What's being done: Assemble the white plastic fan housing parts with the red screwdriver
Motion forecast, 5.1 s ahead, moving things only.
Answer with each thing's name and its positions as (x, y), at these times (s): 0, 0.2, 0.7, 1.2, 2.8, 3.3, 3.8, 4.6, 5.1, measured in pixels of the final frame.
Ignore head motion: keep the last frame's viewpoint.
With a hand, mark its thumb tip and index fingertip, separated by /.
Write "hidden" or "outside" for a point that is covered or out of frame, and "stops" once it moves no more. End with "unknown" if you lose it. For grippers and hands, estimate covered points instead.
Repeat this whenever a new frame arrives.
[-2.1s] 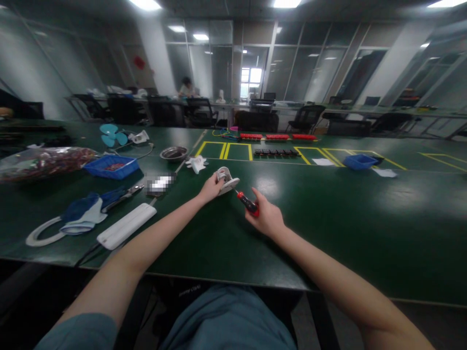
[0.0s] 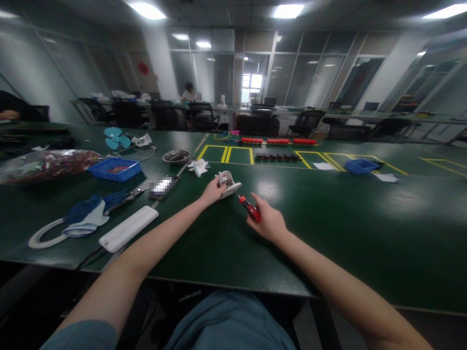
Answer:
beige plastic fan base housing: (228, 185) (229, 184) (228, 185) (230, 185) hidden (319, 185) (310, 180) (313, 175) (313, 175)
right hand: (251, 215)/(253, 194) (249, 215)/(251, 196) (250, 216)/(251, 197) (251, 219)/(245, 204) (241, 242)/(241, 233) unknown

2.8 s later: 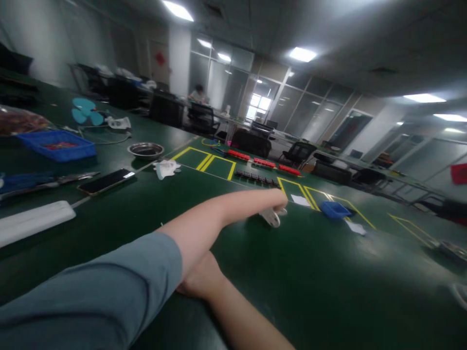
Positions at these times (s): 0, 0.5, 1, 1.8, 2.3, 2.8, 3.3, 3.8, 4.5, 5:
red and black screwdriver: hidden hidden hidden (184, 235) (184, 234) (185, 234) (205, 231) (276, 229) (266, 227) (247, 221)
beige plastic fan base housing: hidden (284, 223) (272, 217) stops
white housing shell with pale blue edge: (167, 168) (167, 168) (167, 168) (167, 168) (173, 172) (174, 180) stops
small white plastic elbow joint: hidden hidden hidden hidden (162, 165) (163, 186) (165, 214) (167, 253) (174, 245) (183, 242)

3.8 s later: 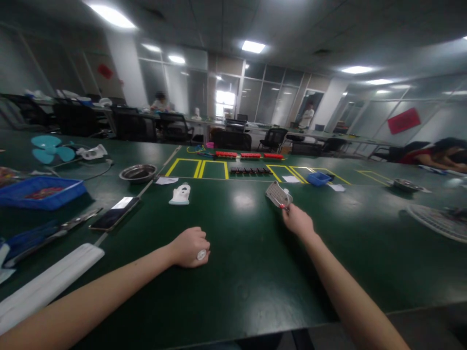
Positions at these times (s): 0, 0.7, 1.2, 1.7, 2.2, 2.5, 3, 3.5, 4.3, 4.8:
red and black screwdriver: (284, 206) (274, 208) (258, 208) stops
white housing shell with pale blue edge: (180, 195) (180, 195) (180, 195) (181, 195) (214, 213) stops
small white plastic elbow joint: (202, 256) (206, 248) (214, 242) (209, 236) stops
left hand: (208, 253)/(203, 254) (212, 249)/(203, 251) (214, 254)/(222, 236) (185, 209)/(185, 200) (198, 219)/(203, 215) (191, 206)/(194, 201) (193, 189)/(193, 184) (188, 214)/(195, 209) (189, 214)/(195, 213) (189, 214)/(195, 213)
right hand: (283, 209)/(287, 211) (273, 210)/(278, 211) (260, 212)/(265, 204) (255, 218)/(255, 206) (255, 219)/(253, 207) (252, 222)/(249, 210) (252, 222)/(249, 211) (252, 219)/(251, 219) (255, 220)/(259, 228) (255, 220)/(259, 228)

